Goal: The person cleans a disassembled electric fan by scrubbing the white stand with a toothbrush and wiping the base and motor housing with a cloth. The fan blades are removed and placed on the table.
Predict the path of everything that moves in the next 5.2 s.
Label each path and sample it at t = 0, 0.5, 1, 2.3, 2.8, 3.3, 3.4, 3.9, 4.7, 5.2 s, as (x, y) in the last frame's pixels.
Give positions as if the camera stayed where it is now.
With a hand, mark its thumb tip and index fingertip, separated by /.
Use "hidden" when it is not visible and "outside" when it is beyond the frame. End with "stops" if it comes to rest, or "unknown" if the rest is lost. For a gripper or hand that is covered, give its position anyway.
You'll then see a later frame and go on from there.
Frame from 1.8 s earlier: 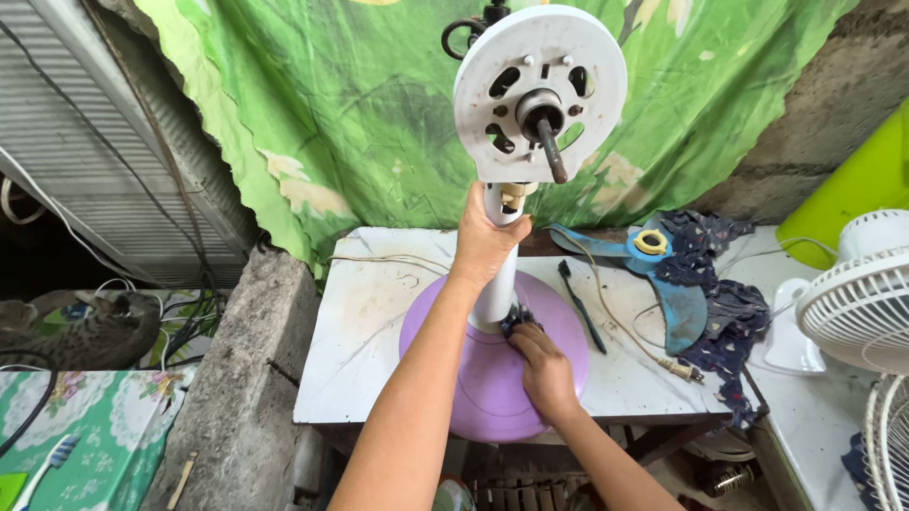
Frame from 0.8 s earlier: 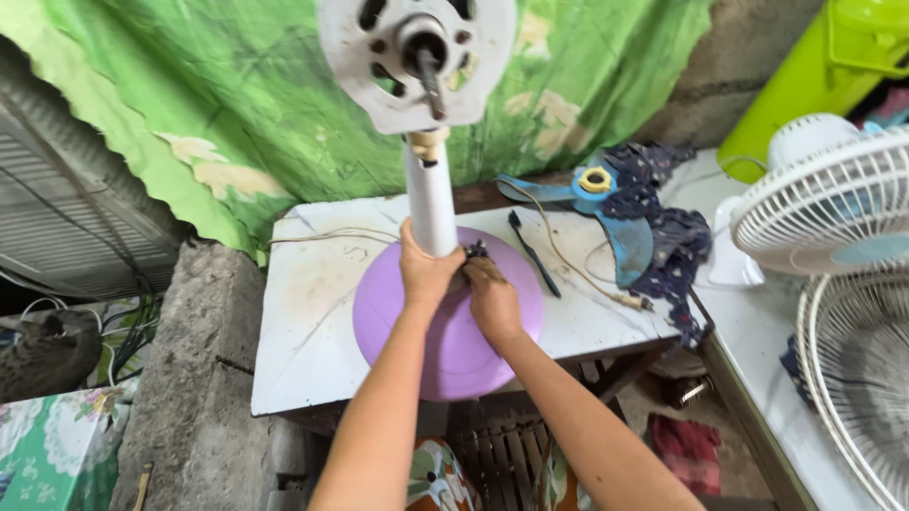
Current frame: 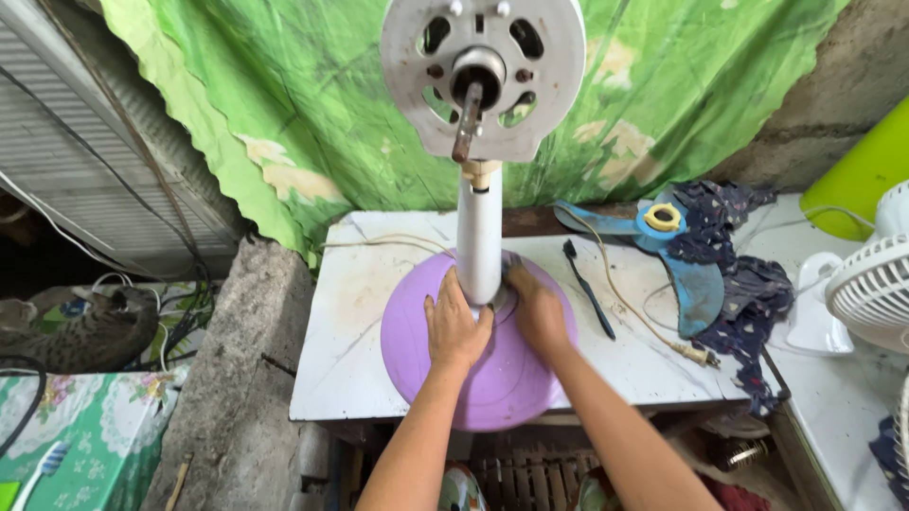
white fan stand with purple base: (480, 237) (485, 233) (487, 236) (493, 229) (496, 232) (502, 226) (495, 224) (491, 226) stops
small dark patterned cloth: (508, 268) (517, 326) (549, 326) (529, 258) (558, 322) (534, 315) (487, 333) (525, 290) (515, 277) (528, 278)
left hand: (489, 307)/(449, 265) (477, 305)/(453, 264) (476, 307)/(453, 266) (464, 307)/(448, 266) (448, 315)/(439, 277) (437, 332)/(432, 298) (438, 335)/(432, 301) (442, 343)/(436, 316) stops
right hand: (523, 294)/(506, 274) (532, 354)/(520, 336) (554, 362)/(545, 335) (533, 285)/(527, 271) (529, 384)/(519, 352) (527, 343)/(526, 321) (515, 346)/(509, 328) (521, 330)/(512, 312) (521, 301)/(512, 281) (531, 282)/(525, 263)

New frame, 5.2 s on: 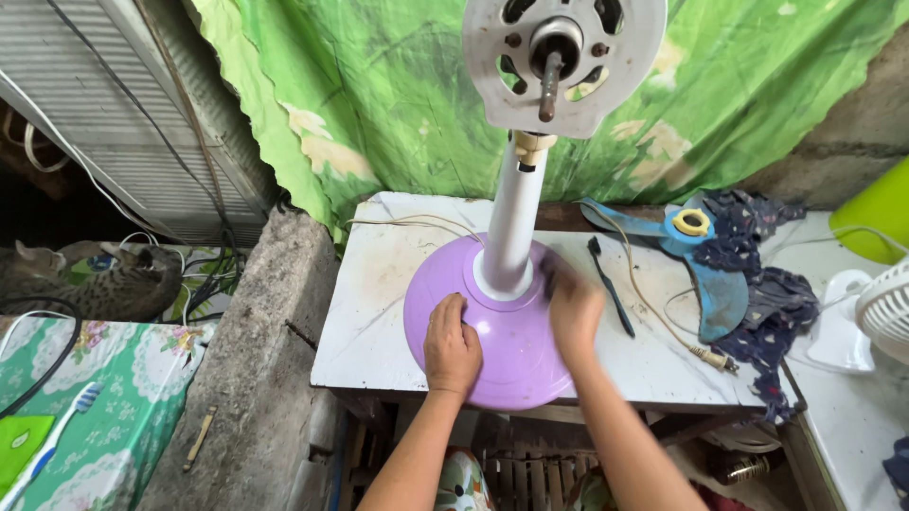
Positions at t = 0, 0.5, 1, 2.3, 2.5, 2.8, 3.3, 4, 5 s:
small dark patterned cloth: (551, 270) (540, 190) (530, 204) (441, 272) (457, 257) (483, 237) (432, 313) (496, 309) (507, 146)
left hand: (463, 327)/(461, 300) (463, 327)/(462, 301) (462, 328)/(461, 302) (429, 285)/(430, 268) (451, 284)/(458, 264) (468, 245)/(486, 232) (429, 348)/(430, 315) (467, 311)/(469, 299) (561, 174)/(527, 148)
right hand: (555, 274)/(550, 256) (499, 217)/(543, 178) (495, 225)/(546, 186) (531, 331)/(516, 312) stops

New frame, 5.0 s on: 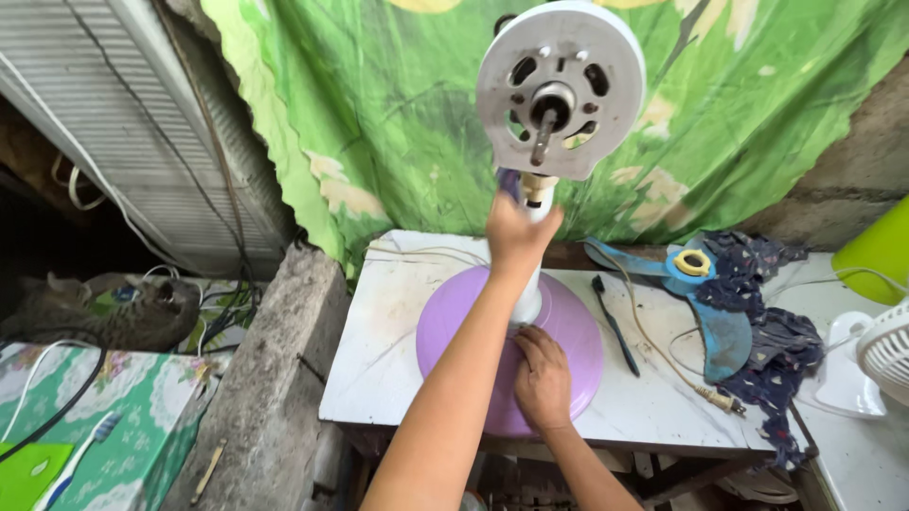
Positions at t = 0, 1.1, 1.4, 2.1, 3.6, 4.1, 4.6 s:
small dark patterned cloth: (508, 182) (543, 243) (538, 206) (559, 199) (613, 178) (705, 108) (589, 221)
left hand: (557, 208)/(527, 184) (491, 349)/(479, 320) stops
right hand: (528, 353)/(518, 332) (513, 250)/(555, 223) (507, 209)/(546, 186) (571, 154)/(545, 155) (606, 163)/(619, 131) (684, 117)/(680, 70) (595, 235)/(595, 194)

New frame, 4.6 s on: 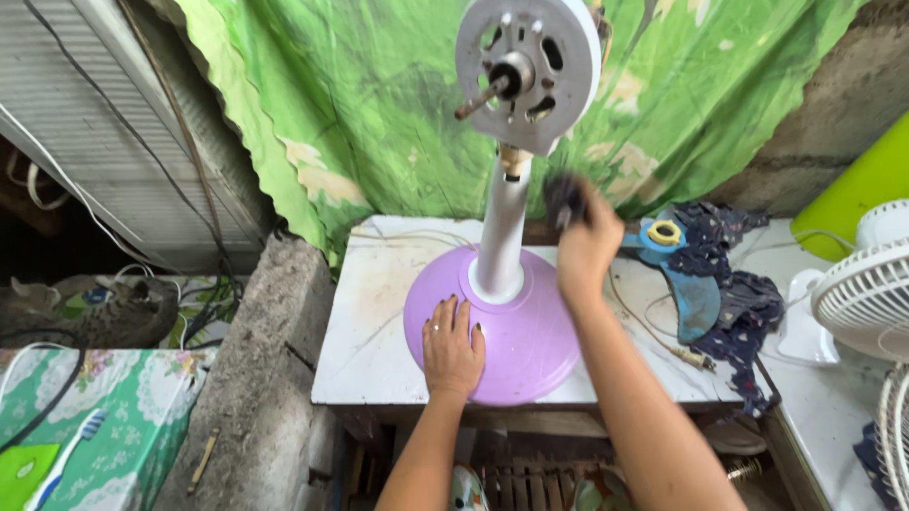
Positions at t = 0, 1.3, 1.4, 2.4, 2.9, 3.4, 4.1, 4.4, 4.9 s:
white fan stand with purple base: (504, 224) (504, 227) (503, 227) (501, 232) (505, 233) (506, 224) (512, 208) (502, 217) (509, 216)
small dark patterned cloth: (564, 200) (520, 258) (532, 217) (525, 211) (541, 251) (464, 322) (491, 286) (474, 209) (489, 209)
left hand: (477, 331)/(464, 304) (476, 329)/(464, 303) (475, 330)/(463, 304) (486, 340)/(465, 312) (490, 341)/(468, 313) (444, 332)/(450, 314) (473, 236)/(479, 237) (455, 171)/(472, 175) (472, 169)/(491, 171)
right hand: (571, 213)/(568, 174) (516, 252)/(516, 227) (524, 222)/(518, 198) (534, 155)/(506, 162) (530, 246)/(516, 258) (462, 345)/(451, 312) (507, 323)/(505, 297) stops

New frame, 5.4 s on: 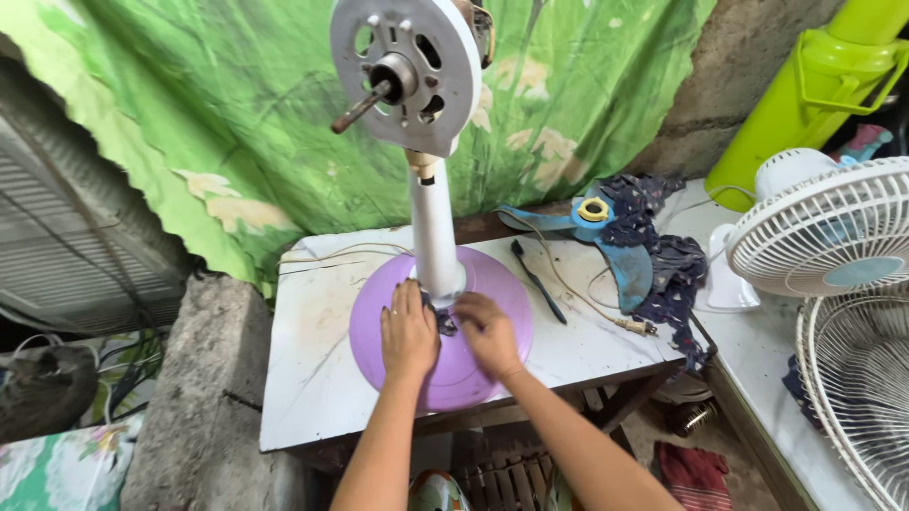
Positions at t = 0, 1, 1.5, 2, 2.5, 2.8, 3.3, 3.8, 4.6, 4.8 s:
small dark patterned cloth: (440, 318) (468, 301) (447, 314) (467, 323) (474, 292) (461, 301) (468, 290) (463, 266) (466, 271) (460, 259)
left hand: (426, 306)/(412, 282) (441, 322)/(436, 310) (426, 331)/(414, 312) stops
right hand: (469, 318)/(461, 302) (496, 291)/(495, 287) (463, 351)/(455, 322) (480, 338)/(475, 318) (483, 314)/(472, 297) (477, 315)/(463, 302) (473, 314)/(459, 304) (472, 279)/(460, 271) (477, 278)/(464, 272) (467, 258)/(452, 244)

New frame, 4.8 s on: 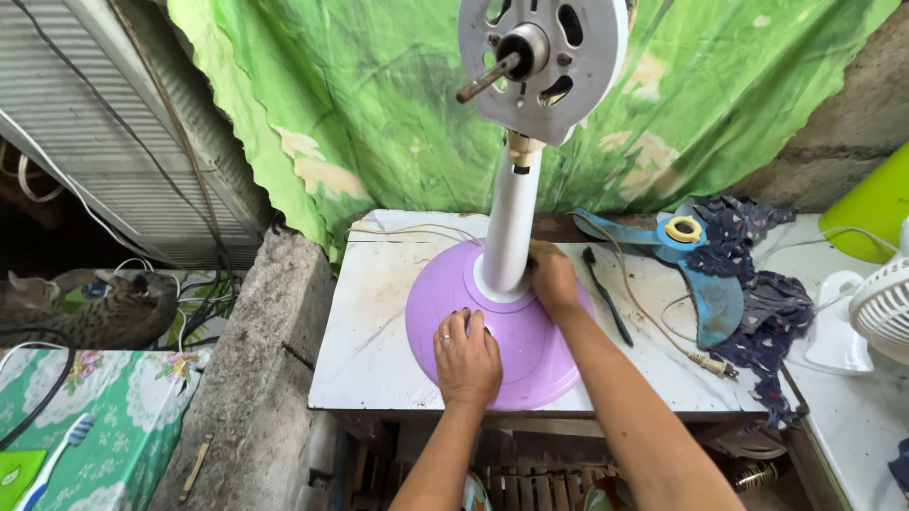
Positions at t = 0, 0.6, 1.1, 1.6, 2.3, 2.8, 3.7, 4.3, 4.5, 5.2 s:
small dark patterned cloth: (533, 261) (464, 258) (465, 260) (536, 180) (528, 265) (518, 288) (462, 236) (455, 247) (444, 274) (469, 234)
left hand: (487, 332)/(478, 313) (471, 329)/(457, 303) (462, 341)/(454, 308) (458, 344)/(454, 314) (458, 342)/(456, 313) (466, 331)/(459, 311) (474, 260)/(471, 242) (476, 278)/(462, 255) (475, 317)/(456, 286) (463, 262)/(472, 247)
right hand: (540, 261)/(527, 244) (462, 295)/(456, 278) (464, 295)/(456, 282) (532, 213)/(557, 184) (486, 250)/(516, 233) (508, 303)/(519, 271) (532, 339)/(530, 306) (497, 295)/(536, 254) (483, 272)/(521, 241) (486, 282)/(517, 245)

